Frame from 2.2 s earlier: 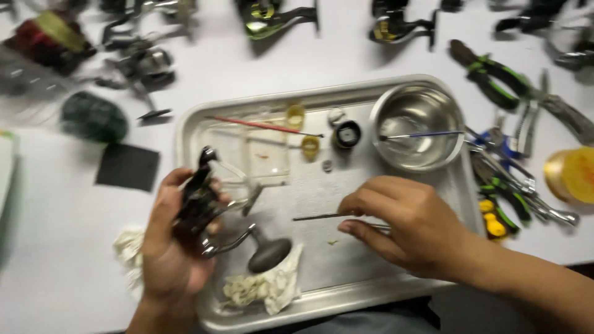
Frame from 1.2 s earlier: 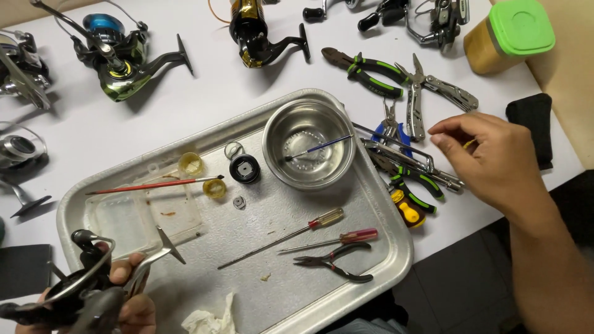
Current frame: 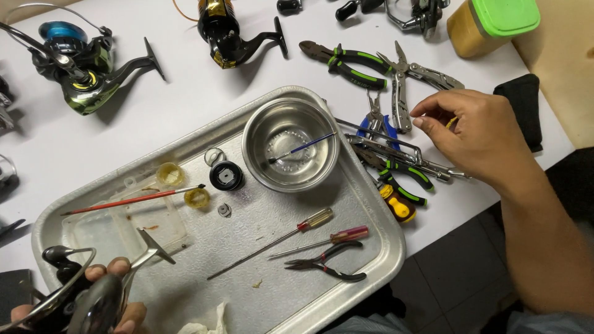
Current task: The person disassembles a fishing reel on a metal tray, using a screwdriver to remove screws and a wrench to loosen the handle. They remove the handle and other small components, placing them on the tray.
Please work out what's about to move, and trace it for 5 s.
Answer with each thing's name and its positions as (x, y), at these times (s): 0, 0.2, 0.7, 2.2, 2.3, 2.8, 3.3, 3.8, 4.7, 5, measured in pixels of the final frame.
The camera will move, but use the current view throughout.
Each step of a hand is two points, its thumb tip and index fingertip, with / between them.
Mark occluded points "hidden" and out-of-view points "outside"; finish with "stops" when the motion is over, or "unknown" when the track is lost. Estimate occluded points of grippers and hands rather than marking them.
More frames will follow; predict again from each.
black spinning reel with silver foot, no spool: (67, 306) (82, 305) (87, 301) (116, 312) (112, 311) (87, 304) (57, 324) (65, 324) (76, 329) (71, 333)
silver offset ring wrench: (399, 156) (399, 156) (399, 156) hidden (381, 181) (246, 270) (227, 287) (235, 284) (219, 305) (220, 306)
left hand: (34, 304)/(101, 276) (60, 306)/(101, 270) (51, 307)/(95, 275) (148, 323)/(118, 291) (148, 320)/(104, 296) (127, 303)/(54, 325) (93, 317)/outside (101, 318)/outside (114, 303)/(45, 330) (110, 308)/(51, 325)

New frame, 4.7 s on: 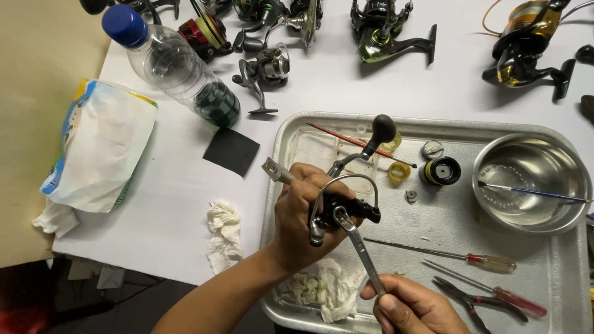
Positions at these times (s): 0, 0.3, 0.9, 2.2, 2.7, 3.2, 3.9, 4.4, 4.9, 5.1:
black spinning reel with silver foot, no spool: (338, 210) (332, 211) (330, 214) (347, 209) (357, 228) (349, 224) (348, 216) (353, 218) stops
silver offset ring wrench: (368, 265) (365, 267) (365, 270) (383, 267) (386, 278) (369, 279) stops
left hand: (363, 211)/(330, 198) (361, 212)/(331, 196) (362, 213)/(331, 201) (361, 224)/(337, 208) (352, 258)/(344, 242) (310, 255)/(322, 198) (323, 181)/(352, 206) (329, 180)/(358, 206) (334, 175)/(363, 207) (334, 175)/(363, 207)
right hand: (382, 298)/(361, 294) (377, 300)/(359, 297) (375, 303)/(359, 301) (393, 301)/(376, 303) (403, 314)/(391, 326) (377, 313)/(367, 326) (362, 307)/outside stops

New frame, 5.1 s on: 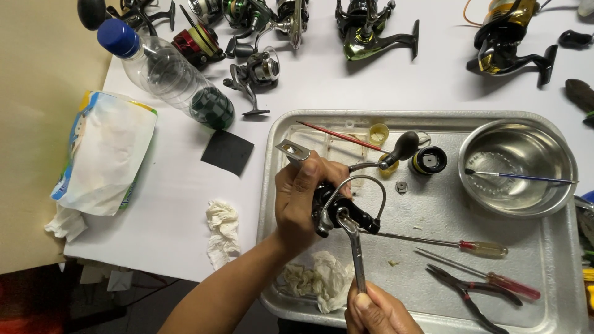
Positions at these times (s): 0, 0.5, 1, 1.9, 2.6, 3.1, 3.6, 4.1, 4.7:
black spinning reel with silver foot, no spool: (332, 204) (333, 205) (334, 204) (339, 204) (361, 210) (347, 210) (345, 215) (341, 214) (354, 200)
silver offset ring wrench: (359, 271) (360, 272) (361, 272) (371, 266) (410, 265) (390, 267) (379, 274) (371, 275) (398, 269)
left hand: (312, 163)/(343, 193) (316, 162)/(343, 193) (318, 162)/(344, 192) (312, 178)/(310, 183) (356, 191)/(365, 174) (328, 188)/(342, 160) (317, 197)/(334, 166) (308, 202)/(329, 168) (332, 174)/(342, 152)
right hand: (354, 296)/(359, 319) (354, 297)/(359, 318) (355, 295)/(360, 319) (368, 293)/(368, 323) (416, 284)/(428, 314) (394, 282)/(407, 313) (381, 293)/(391, 318) (370, 296)/(381, 322) (407, 303)/(395, 325)

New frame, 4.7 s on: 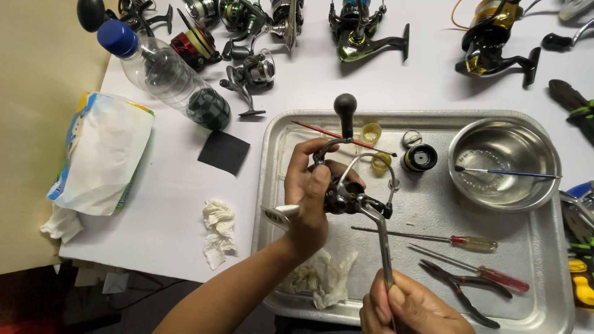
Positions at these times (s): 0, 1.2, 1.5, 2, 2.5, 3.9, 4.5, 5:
black spinning reel with silver foot, no spool: (343, 195) (375, 247) (372, 238) (369, 222) (369, 222) (368, 211) (367, 204) (363, 199)
silver offset ring wrench: (387, 262) (442, 265) (437, 257) (430, 251) (425, 251) (418, 253) (409, 251) (406, 253)
left hand: (322, 169)/(332, 149) (391, 215)/(407, 220) (374, 209)/(405, 206) (380, 186)/(395, 175) (381, 173)/(383, 173) (382, 173)/(382, 163) (368, 161)/(365, 150) (360, 155)/(358, 148)
right hand: (395, 294)/(384, 316) (464, 261)/(474, 275) (451, 256)/(477, 284) (438, 253)/(466, 283) (432, 258)/(455, 275) (421, 253)/(448, 281) (413, 251)/(437, 283) (411, 260)/(420, 288)

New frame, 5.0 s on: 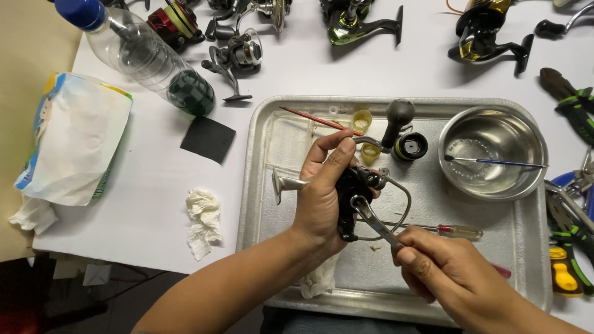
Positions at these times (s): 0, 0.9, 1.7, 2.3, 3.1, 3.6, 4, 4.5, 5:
black spinning reel with silver foot, no spool: (354, 188) (361, 204) (353, 180) (350, 187) (362, 198) (368, 186) (378, 176) (368, 175) (377, 193)
silver offset ring wrench: (395, 243) (419, 232) (391, 227) (408, 233) (422, 214) (427, 205) (390, 253) (406, 241) (438, 218)
left hand: (350, 143)/(349, 136) (376, 162)/(372, 156) (346, 130)/(345, 124) (353, 141)/(351, 138) (377, 157)/(375, 155) (379, 146)/(378, 141) (379, 132)/(376, 124) (371, 132)/(369, 129) (391, 153)/(388, 152)
right hand: (401, 251)/(409, 278) (435, 236)/(446, 254) (398, 235)/(399, 261) (416, 238)/(413, 258) (438, 213)/(448, 222) (434, 209)/(439, 219) (388, 243)/(376, 259) (405, 246)/(393, 255) (450, 225)/(440, 217)

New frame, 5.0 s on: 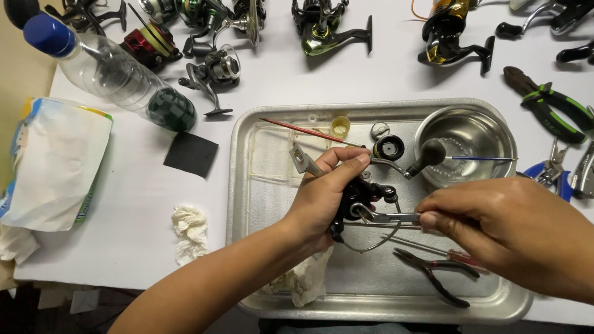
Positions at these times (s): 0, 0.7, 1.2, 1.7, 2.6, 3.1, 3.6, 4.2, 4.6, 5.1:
black spinning reel with silver foot, no spool: (355, 197) (338, 187) (332, 171) (343, 162) (352, 186) (359, 191) stops
silver offset ring wrench: (412, 217) (414, 229) outside (552, 180) (561, 193) stops
left hand: (366, 157)/(364, 156) (346, 146)/(342, 139) (338, 134)/(358, 130) (345, 133)/(360, 135) (361, 170)/(351, 152) (367, 175)/(355, 154) stops
right hand: (426, 223)/(417, 216) (422, 231)/(412, 248) outside (562, 189)/(556, 175) (371, 200)/(370, 192) (371, 195)/(382, 190) stops

